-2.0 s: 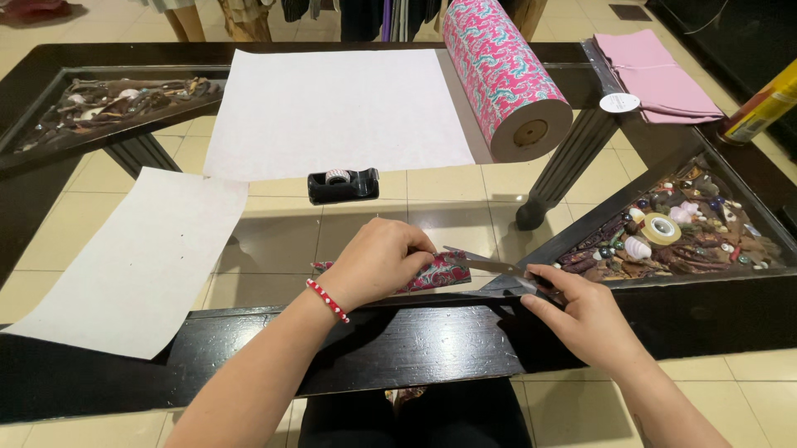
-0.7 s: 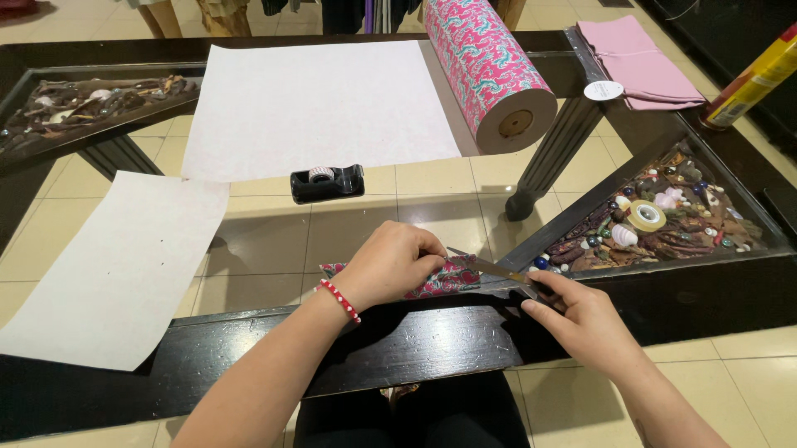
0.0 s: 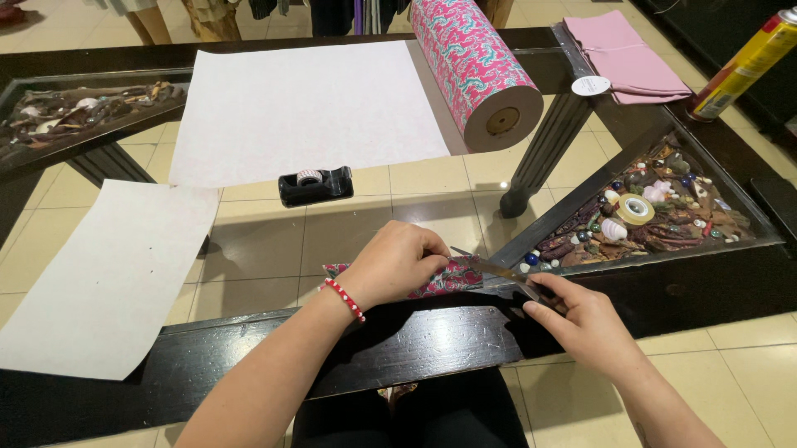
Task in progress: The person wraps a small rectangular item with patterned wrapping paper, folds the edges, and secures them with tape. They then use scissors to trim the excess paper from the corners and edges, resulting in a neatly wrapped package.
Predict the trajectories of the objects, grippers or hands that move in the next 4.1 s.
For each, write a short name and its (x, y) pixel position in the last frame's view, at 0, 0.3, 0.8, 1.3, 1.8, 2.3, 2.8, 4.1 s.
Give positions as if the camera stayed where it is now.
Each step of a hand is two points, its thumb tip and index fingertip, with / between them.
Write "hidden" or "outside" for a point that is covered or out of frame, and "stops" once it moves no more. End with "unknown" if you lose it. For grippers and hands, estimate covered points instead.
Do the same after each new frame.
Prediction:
folded pink patterned wrapping paper packet: (430, 280) (433, 280) (446, 285) (447, 299) (446, 292) (453, 280) (462, 303) (440, 301)
black-handled scissors: (518, 280) (522, 282) (541, 267) (477, 264) (526, 259) (542, 257) (458, 198) (519, 261)
left hand: (441, 258)/(446, 267) (446, 257)/(451, 265) (457, 267)/(459, 275) (454, 295)/(454, 290) (386, 282)/(387, 279) (398, 248)/(392, 251) (433, 250)/(431, 242) (434, 233)/(426, 228)
right hand: (530, 307)/(527, 284) (533, 310)/(531, 289) (545, 300)/(547, 278) (481, 299)/(491, 257) (516, 296)/(530, 262) (520, 299)/(534, 270) (457, 240)/(473, 197) (522, 283)/(517, 252)

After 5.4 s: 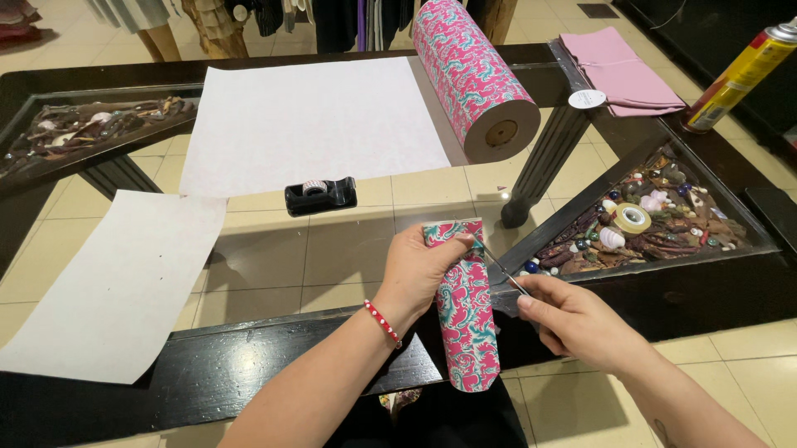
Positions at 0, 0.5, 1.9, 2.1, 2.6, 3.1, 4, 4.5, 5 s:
folded pink patterned wrapping paper packet: (464, 306) (474, 310) (436, 284) (387, 268) (375, 285) (372, 284) (395, 276) (390, 308) (396, 318)
black-handled scissors: (513, 281) (521, 281) (568, 271) (590, 263) (588, 274) stops
left hand: (472, 238)/(469, 242) (482, 240)/(476, 247) (432, 221)/(425, 216) (364, 210)/(360, 203) (350, 218)/(358, 210) (337, 216)/(356, 212) (382, 308)/(385, 287) (380, 391)/(378, 339) (378, 397)/(374, 369)
right hand: (522, 302)/(505, 293) (530, 304)/(518, 299) (563, 288)/(571, 271) (589, 288)/(610, 274) (502, 254)/(493, 247) (532, 153)/(531, 151) (417, 269)/(436, 230) (424, 385)/(420, 339) (440, 384)/(438, 378)

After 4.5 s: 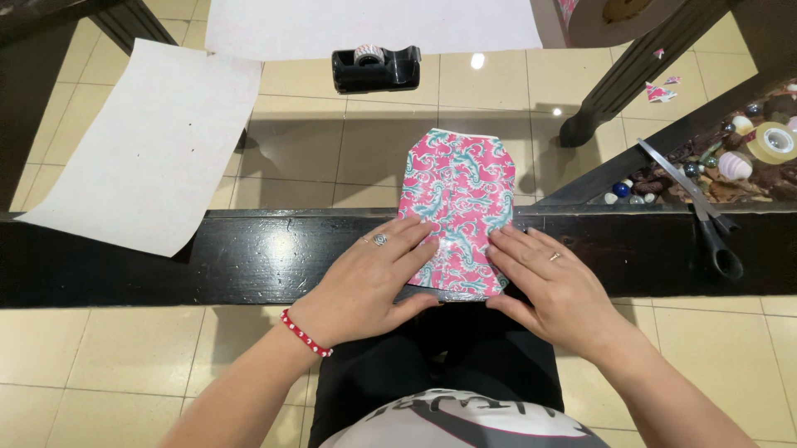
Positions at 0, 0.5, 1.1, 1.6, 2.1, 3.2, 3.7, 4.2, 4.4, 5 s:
folded pink patterned wrapping paper packet: (456, 212) (459, 224) (455, 217) (458, 219) (456, 219) (453, 217) (456, 217) (459, 217) (462, 216) (473, 215)
left hand: (435, 300)/(438, 244) (430, 305)/(429, 275) (418, 278)/(412, 283) (416, 279)/(407, 289) (426, 287)/(421, 287) (417, 281)/(402, 290) (418, 280)/(403, 289) (420, 280)/(404, 290) (427, 285)/(410, 284) (459, 264)/(455, 256)
right hand: (482, 300)/(485, 250) (499, 301)/(500, 295) (506, 276)/(514, 282) (507, 274)/(518, 282) (503, 284)/(510, 286) (501, 280)/(514, 287) (500, 282)/(513, 288) (511, 288)/(517, 288) (516, 286)/(520, 285) (546, 265)/(544, 270)

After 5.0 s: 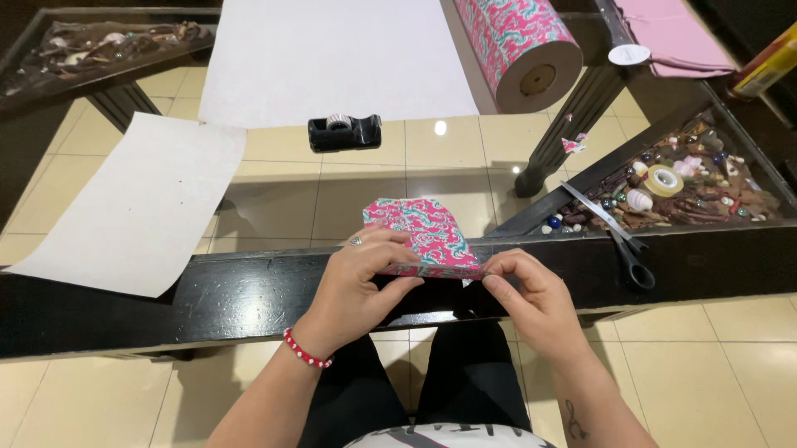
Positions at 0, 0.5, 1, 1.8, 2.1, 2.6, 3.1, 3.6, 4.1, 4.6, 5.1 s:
folded pink patterned wrapping paper packet: (426, 239) (456, 236) (436, 236) (415, 252) (411, 253) (410, 252) (418, 258) (423, 254) (421, 241) stops
black-handled scissors: (616, 229) (616, 229) (616, 229) (615, 230) (614, 236) (610, 244) (616, 245) (603, 246) (545, 288) (532, 292) (520, 291)
left hand: (417, 280)/(412, 272) (441, 250)/(444, 243) (426, 284)/(428, 279) (417, 318)/(411, 303) (414, 327)/(399, 310) (416, 320)/(405, 308) (405, 313)/(413, 312) (423, 308)/(420, 309) (419, 287)/(413, 295) (416, 284)/(399, 300) (419, 285)/(404, 299)
right hand: (489, 277)/(488, 282) (510, 260)/(516, 257) (489, 284)/(490, 279) (625, 256)/(642, 243) (627, 261)/(647, 243) (629, 267)/(644, 251) (626, 273)/(644, 248) (621, 280)/(619, 242) (575, 322)/(564, 278) (563, 326)/(550, 284) (550, 322)/(538, 284)

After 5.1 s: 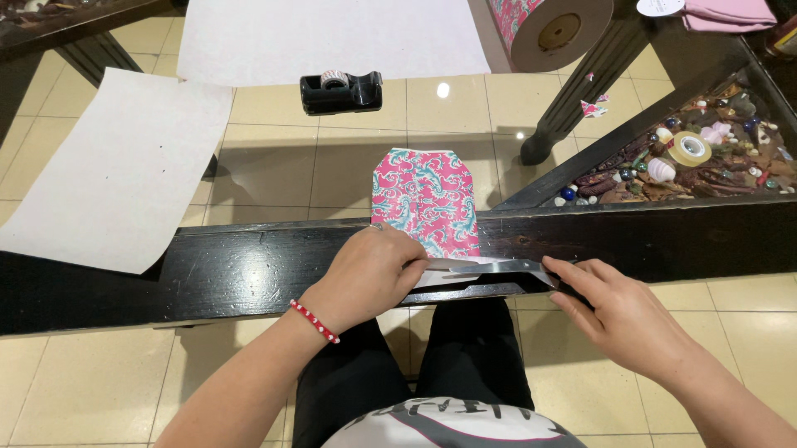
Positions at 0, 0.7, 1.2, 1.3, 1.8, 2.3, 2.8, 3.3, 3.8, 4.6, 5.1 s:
black-handled scissors: (528, 268) (528, 265) (529, 266) (529, 266) (528, 267) (532, 267) (520, 265) (516, 264) (516, 263) (506, 265) (504, 264)
left hand: (421, 261)/(405, 276) (420, 261)/(406, 277) (419, 261)/(398, 278) (418, 260)/(399, 279) (420, 261)/(398, 280) (420, 262)/(404, 278) (429, 267)/(419, 272) (426, 264)/(417, 272) (423, 263)/(417, 272) (410, 280)/(412, 265) (411, 268)/(413, 264)
right hand: (558, 300)/(547, 260) (558, 299)/(546, 258) (559, 300)/(549, 258) (558, 300)/(548, 258) (556, 301)/(545, 259) (560, 299)/(549, 260) (549, 298)/(538, 256) (546, 294)/(535, 260) (546, 295)/(533, 254) (538, 296)/(525, 258) (535, 298)/(523, 257)

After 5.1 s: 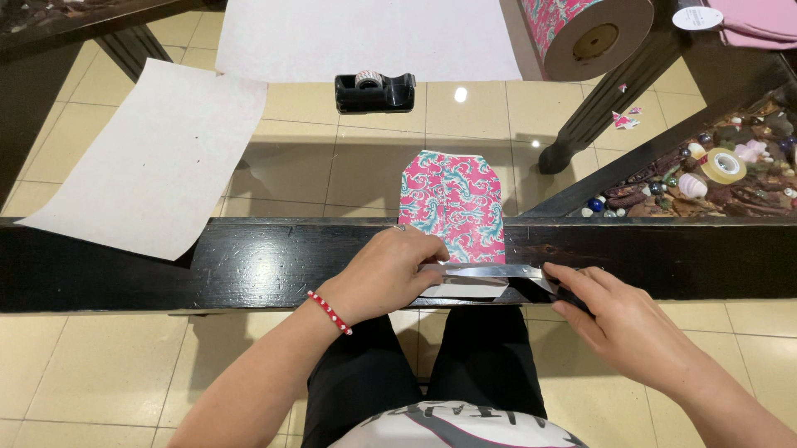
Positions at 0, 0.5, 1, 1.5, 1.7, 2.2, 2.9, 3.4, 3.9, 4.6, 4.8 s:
folded pink patterned wrapping paper packet: (452, 221) (452, 222) (449, 218) (456, 216) (458, 217) (459, 217) (457, 217) (460, 216) (472, 218) (476, 223) (469, 224)
black-handled scissors: (529, 273) (529, 276) (531, 274) (531, 269) (524, 268) (521, 267) (518, 266) (523, 267) (517, 265) (521, 265) (567, 238)
left hand: (437, 271)/(439, 267) (434, 283)/(432, 268) (419, 271)/(420, 279) (426, 268)/(425, 271) (428, 270)/(429, 274) (426, 269)/(423, 275) (424, 268)/(425, 274) (419, 270)/(416, 276) (426, 266)/(421, 274) (428, 266)/(423, 274) (418, 268)/(416, 276)
right hand: (560, 308)/(550, 266) (561, 308)/(549, 270) (563, 306)/(551, 269) (562, 304)/(551, 261) (554, 303)/(543, 260) (553, 300)/(541, 263) (549, 299)/(537, 259) (552, 299)/(541, 259) (547, 299)/(536, 256) (549, 297)/(541, 261) (591, 274)/(590, 240)

